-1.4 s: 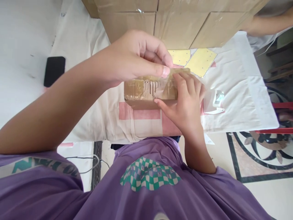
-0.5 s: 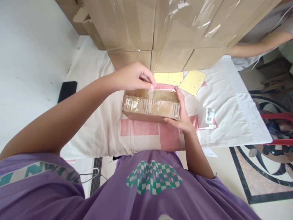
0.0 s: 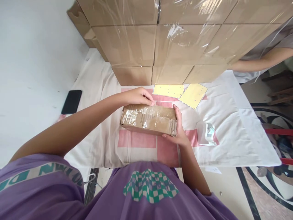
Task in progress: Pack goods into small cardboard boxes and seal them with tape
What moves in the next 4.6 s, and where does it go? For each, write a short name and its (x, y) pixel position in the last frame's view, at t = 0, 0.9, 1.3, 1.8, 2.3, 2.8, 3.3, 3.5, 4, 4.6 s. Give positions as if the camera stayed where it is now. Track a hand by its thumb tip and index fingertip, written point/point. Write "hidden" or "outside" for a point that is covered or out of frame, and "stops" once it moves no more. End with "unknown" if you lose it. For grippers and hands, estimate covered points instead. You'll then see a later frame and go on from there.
strip of clear tape: (151, 109) (151, 110) (146, 108) (151, 100) (146, 91) (153, 123) (150, 131) (146, 131) (142, 129) (142, 128)
left hand: (155, 106)/(154, 107) (155, 107)/(151, 106) (151, 107)/(150, 106) (154, 95)/(152, 97) (150, 76)/(146, 82) (164, 110)/(156, 114) (152, 121)/(152, 125) (148, 119)/(148, 123) (144, 115)/(142, 122) (142, 121)/(144, 124)
right hand: (161, 136)/(174, 106) (162, 136)/(175, 108) (161, 137)/(174, 108) (161, 136)/(172, 108) (160, 135)/(173, 108) (171, 142)/(176, 124) (147, 140)/(147, 146) (143, 138)/(142, 140) (140, 136)/(140, 138) (142, 133)/(139, 137)

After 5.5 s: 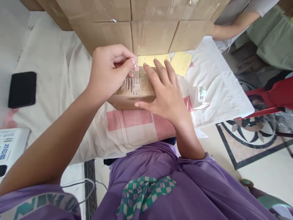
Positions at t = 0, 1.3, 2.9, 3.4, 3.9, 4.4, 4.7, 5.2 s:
small taped cardboard box with torn stripes: (140, 90) (136, 91) (148, 92) (187, 64) (217, 42) (220, 39) stops
left hand: (142, 59)/(139, 66) (142, 66)/(141, 70) (119, 36)/(125, 45) (129, 62)/(131, 65) (128, 63)/(133, 67) (132, 62)/(132, 72) (133, 64)/(132, 75) (146, 75)/(143, 82)
right hand: (135, 101)/(146, 67) (138, 92)/(148, 57) (158, 91)/(163, 69) unknown

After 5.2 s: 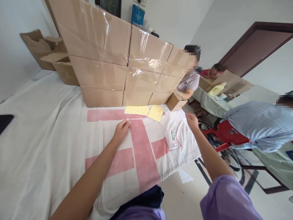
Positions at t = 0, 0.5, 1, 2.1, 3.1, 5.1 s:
left hand: (131, 122)/(127, 127) (133, 123)/(129, 128) (133, 125)/(131, 129) (133, 123)/(131, 127) (60, 105)/(62, 110) unknown
right hand: (187, 116)/(184, 115) (188, 94)/(186, 93) (186, 97)/(186, 94) (141, 115)/(142, 118) (65, 80)/(78, 74) (89, 117)/(76, 100)

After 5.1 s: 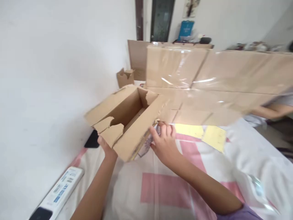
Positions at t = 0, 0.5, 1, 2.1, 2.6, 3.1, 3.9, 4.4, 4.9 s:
small cardboard box with ragged flaps: hidden hidden (170, 162) (174, 182) (171, 173) (174, 172) (171, 180) (174, 182) (191, 190)
colorful printed pouch: (149, 142) (165, 158) outside (169, 170) (165, 173) (170, 173) (170, 173) (170, 173) (182, 177)
right hand: (153, 139)/(147, 125) (174, 168)/(172, 166) outside (177, 167)/(176, 170) (174, 172)/(176, 174) (188, 157)/(183, 152) (198, 170)/(204, 162) (210, 170)/(201, 162) (228, 219)/(230, 174)

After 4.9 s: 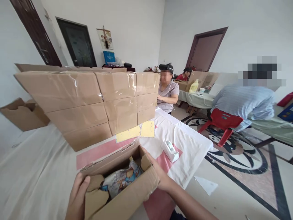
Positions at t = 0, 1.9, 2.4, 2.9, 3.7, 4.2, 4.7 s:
small cardboard box with ragged flaps: (120, 183) (122, 168) (123, 165) (128, 169) stops
right hand: (143, 181)/(143, 148) (146, 150)/(144, 144) (145, 150)/(144, 145) (186, 158)/(182, 156) (172, 146)/(172, 142) (172, 152)/(171, 143) (173, 151)/(174, 145)

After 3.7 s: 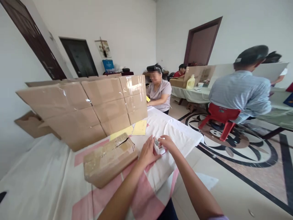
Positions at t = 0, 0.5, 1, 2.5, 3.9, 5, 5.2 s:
strip of clear tape: hidden hidden hidden hidden (138, 184) (103, 146) (105, 147)
left hand: (160, 156)/(156, 137) (160, 156)/(154, 137) (161, 156)/(157, 140) (162, 156)/(159, 141) (135, 184)/(135, 189) (87, 160)/(80, 167) (87, 161)/(81, 166)
right hand: (159, 141)/(160, 138) (158, 147)/(158, 139) (159, 146)/(160, 140) (163, 156)/(166, 156) (142, 193)/(140, 186) (125, 140)/(122, 132) (125, 139)/(122, 132)

